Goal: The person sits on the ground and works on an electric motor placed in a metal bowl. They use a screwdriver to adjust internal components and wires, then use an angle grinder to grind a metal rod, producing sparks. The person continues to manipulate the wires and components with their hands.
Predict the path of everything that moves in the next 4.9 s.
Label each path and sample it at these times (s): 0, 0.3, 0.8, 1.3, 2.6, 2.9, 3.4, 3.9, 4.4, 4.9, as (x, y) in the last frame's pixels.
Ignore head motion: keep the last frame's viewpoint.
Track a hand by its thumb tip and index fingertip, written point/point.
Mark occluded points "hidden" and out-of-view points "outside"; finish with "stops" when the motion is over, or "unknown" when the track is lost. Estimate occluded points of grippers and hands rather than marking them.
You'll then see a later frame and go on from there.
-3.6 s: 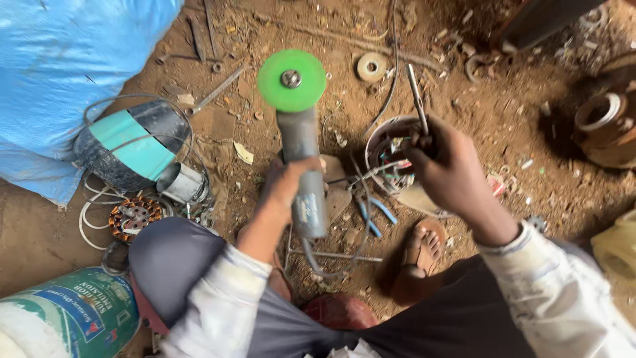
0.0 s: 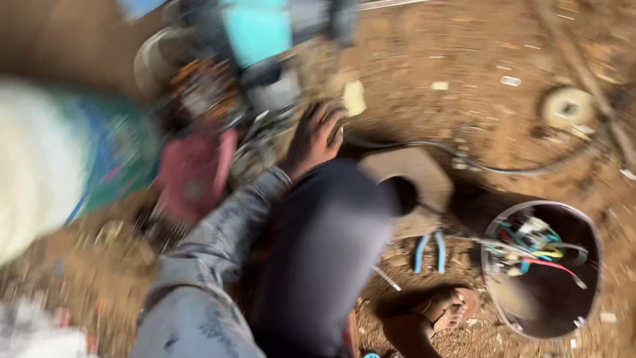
metal rod screwdriver: hidden hidden hidden hidden hidden hidden (629, 323) (595, 299) (557, 272) (528, 309)
maroon bowl-shaped motor housing with wires: (542, 268) (542, 268) (542, 268) (542, 268) (542, 268) (542, 268) (553, 280) (524, 259) (464, 233) (430, 242)
left hand: (340, 133)/(339, 113) (215, 231)/(188, 226) (151, 248)/(139, 251) (156, 248)/(152, 248) (131, 296)/(84, 273) (505, 327)/(494, 314) (509, 258)/(478, 239) (487, 214)/(484, 206) (422, 193)/(418, 182) (455, 192)/(440, 177)
right hand: (536, 321)/(538, 330) (477, 328)/(484, 333) outside outside (514, 338)/(536, 354) (623, 341)/outside (577, 335)/(612, 341) (568, 323)/(566, 317) (518, 300)/(525, 299) (540, 351)/(545, 333)

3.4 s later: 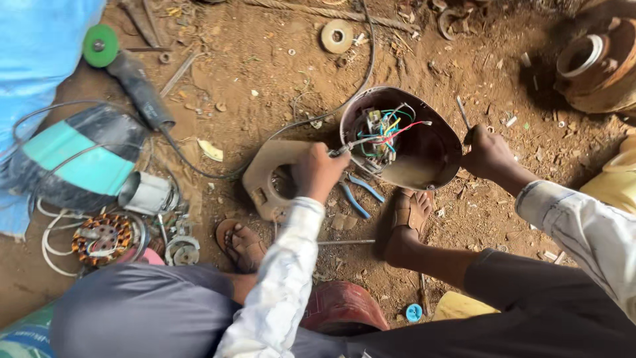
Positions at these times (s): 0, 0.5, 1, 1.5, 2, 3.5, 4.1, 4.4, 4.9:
metal rod screwdriver: (466, 119) (424, 125) (378, 132) (311, 172) (288, 169) hidden hidden hidden hidden
maroon bowl-shaped motor housing with wires: (400, 137) (382, 141) (303, 159) (289, 181) (296, 199) (292, 204) (293, 201) (295, 207) (294, 208)
left hand: (348, 151)/(329, 157) (328, 136)/(326, 132) (232, 163)/(225, 159) (242, 145)/(229, 144) (250, 153)/(251, 145) (224, 151)/(245, 143) (234, 155)/(259, 140) (249, 159)/(263, 142) (254, 165)/(265, 147)
right hand: (451, 156)/(473, 139) (440, 154)/(440, 151) (378, 170)/(386, 165) (337, 189)/(333, 176) (306, 182)/(321, 179) (263, 176)/(276, 172) (262, 164)/(264, 152) (264, 182)/(274, 168) (277, 190)/(278, 183)

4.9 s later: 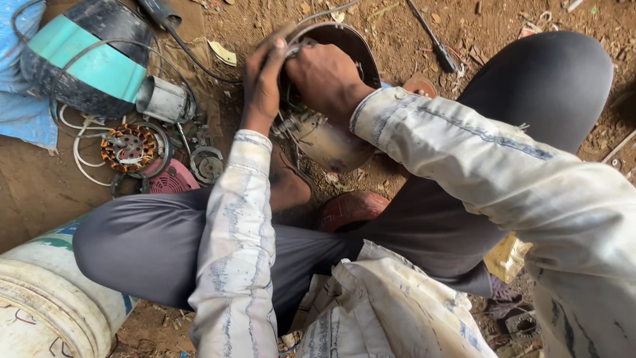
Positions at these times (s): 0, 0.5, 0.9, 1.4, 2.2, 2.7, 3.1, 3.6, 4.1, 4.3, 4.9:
metal rod screwdriver: hidden hidden hidden hidden hidden hidden (301, 62) (279, 95) (275, 76) (270, 77) (357, 70)
maroon bowl-shaped motor housing with wires: (328, 104) (333, 107) (333, 109) (333, 109) (329, 114) (317, 118) (289, 96) (270, 69) (271, 77) stops
left hand: (280, 43)/(290, 25) (290, 49)/(295, 26) (290, 52)/(300, 31) (281, 45)/(301, 35) (279, 49)/(286, 40) (268, 55)/(279, 50) (218, 48)/(221, 41) (181, 70)/(200, 69) (197, 82)/(187, 70) (198, 93)/(175, 69) (202, 90)/(184, 70)
right hand: (309, 80)/(309, 73) (303, 79)/(305, 55) (304, 82)/(304, 56) (296, 76)/(303, 47) (305, 74)/(313, 67) unknown

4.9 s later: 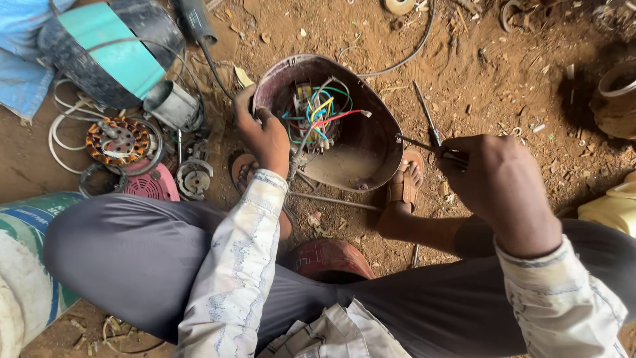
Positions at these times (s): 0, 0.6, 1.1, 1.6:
metal rod screwdriver: (427, 147) (432, 153) (485, 93) hidden
left hand: (261, 110)/(254, 89) (264, 112)/(260, 88) (265, 111)/(261, 89) (282, 93)/(263, 72)
right hand: (442, 156)/(443, 153) (449, 162)/(449, 158) (504, 109)/(508, 97) (451, 141)/(474, 126)

